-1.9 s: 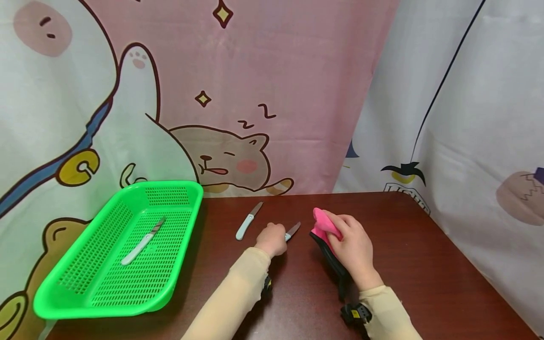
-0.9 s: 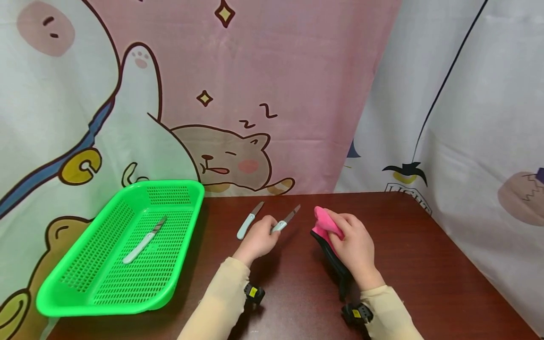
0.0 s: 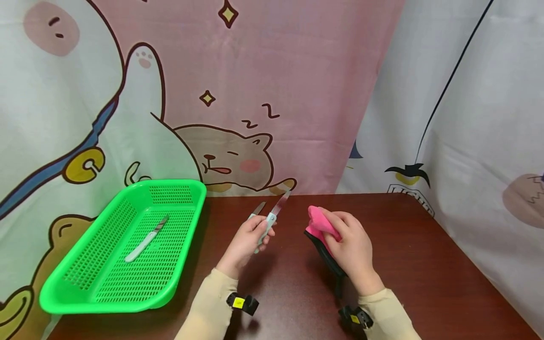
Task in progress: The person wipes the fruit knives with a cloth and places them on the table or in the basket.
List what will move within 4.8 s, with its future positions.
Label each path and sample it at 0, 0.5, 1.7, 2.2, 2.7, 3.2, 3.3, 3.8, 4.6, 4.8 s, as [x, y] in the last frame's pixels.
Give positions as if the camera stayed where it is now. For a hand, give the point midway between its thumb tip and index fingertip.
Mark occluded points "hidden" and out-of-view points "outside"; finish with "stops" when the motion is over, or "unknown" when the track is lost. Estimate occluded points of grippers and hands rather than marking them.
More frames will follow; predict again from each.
pink and black cloth: [319, 228] [304, 227] [288, 234] [303, 226] [315, 219] [305, 223] [302, 225] [289, 234] [309, 223] [312, 221]
fruit knife with pale handle: [271, 220] [271, 222] [277, 231] [281, 232] [281, 230] [279, 228] [278, 228] [278, 230] [282, 232] [283, 231]
left hand: [278, 225] [277, 228] [282, 236] [286, 238] [286, 238] [284, 234] [284, 234] [284, 235] [287, 239] [287, 239]
right hand: [328, 221] [313, 220] [297, 230] [311, 221] [325, 213] [315, 218] [311, 220] [298, 231] [316, 218] [320, 216]

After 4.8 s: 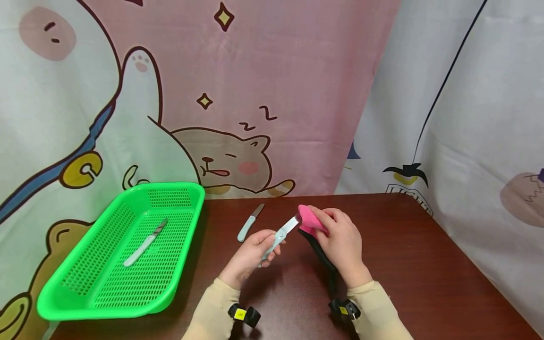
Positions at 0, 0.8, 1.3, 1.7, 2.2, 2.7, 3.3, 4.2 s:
pink and black cloth: [310, 223] [296, 230] [287, 237] [287, 237] [294, 233] [306, 224] [316, 222] [315, 223]
fruit knife with pale handle: [281, 233] [277, 231] [274, 231] [275, 233] [278, 234] [280, 234] [276, 232] [258, 219]
left hand: [286, 241] [284, 237] [282, 236] [283, 237] [284, 239] [286, 241] [282, 238] [263, 225]
right hand: [318, 218] [305, 226] [295, 233] [295, 233] [302, 229] [314, 221] [326, 214] [325, 215]

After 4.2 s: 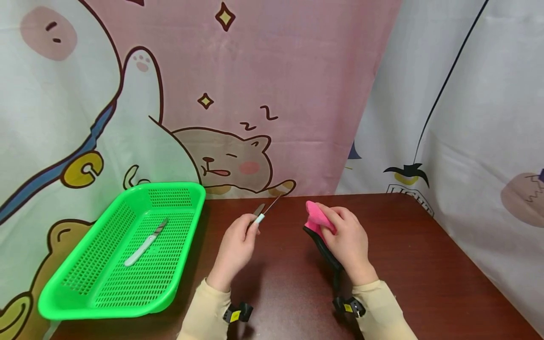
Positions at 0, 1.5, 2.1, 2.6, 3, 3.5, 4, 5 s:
pink and black cloth: [316, 223] [299, 227] [289, 234] [306, 223] [313, 219] [312, 220] [293, 231] [303, 225]
fruit knife with pale handle: [258, 219] [268, 218] [284, 218] [281, 226] [281, 226] [278, 225] [277, 225] [281, 227]
left hand: [263, 225] [270, 220] [281, 226] [281, 227] [282, 227] [279, 225] [278, 226] [282, 228]
right hand: [326, 215] [309, 221] [296, 229] [315, 218] [326, 213] [324, 213] [302, 227] [313, 220]

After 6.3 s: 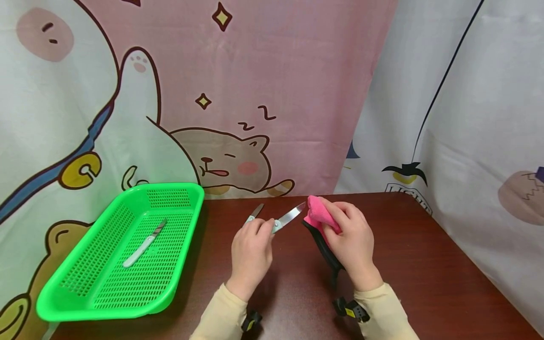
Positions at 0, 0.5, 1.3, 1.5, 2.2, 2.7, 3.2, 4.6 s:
pink and black cloth: [317, 217] [295, 230] [288, 234] [289, 232] [310, 220] [319, 216] stops
fruit knife with pale handle: [277, 226] [276, 224] [288, 217] [278, 228] [280, 227] [280, 227] [274, 224] [217, 198]
left hand: [278, 227] [278, 227] [282, 229] [282, 229] [281, 228] [281, 229] [276, 227] [221, 203]
right hand: [329, 211] [304, 224] [296, 230] [298, 229] [319, 215] [331, 211] stops

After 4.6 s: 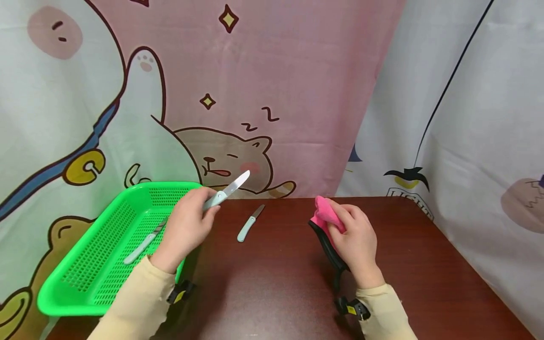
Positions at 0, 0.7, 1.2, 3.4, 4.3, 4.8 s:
fruit knife with pale handle: [218, 197] [178, 193] [168, 209] hidden [172, 240] [172, 240]
left hand: [223, 203] [182, 196] [171, 214] unknown

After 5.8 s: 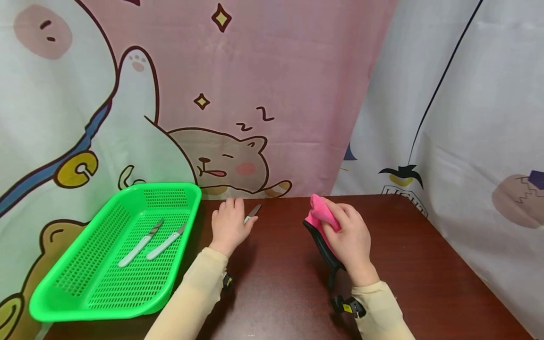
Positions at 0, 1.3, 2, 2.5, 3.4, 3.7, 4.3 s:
pink and black cloth: [318, 217] [316, 218] [315, 219] [314, 219] [315, 218] [315, 219] [300, 225]
fruit knife with pale handle: [249, 218] [248, 221] [250, 223] [251, 223] [267, 209] [272, 211] [278, 226]
left hand: [253, 213] [254, 227] [251, 229] [252, 229] [274, 213] [279, 216] [286, 234]
right hand: [329, 211] [326, 212] [326, 212] [326, 213] [327, 212] [326, 212] [309, 220]

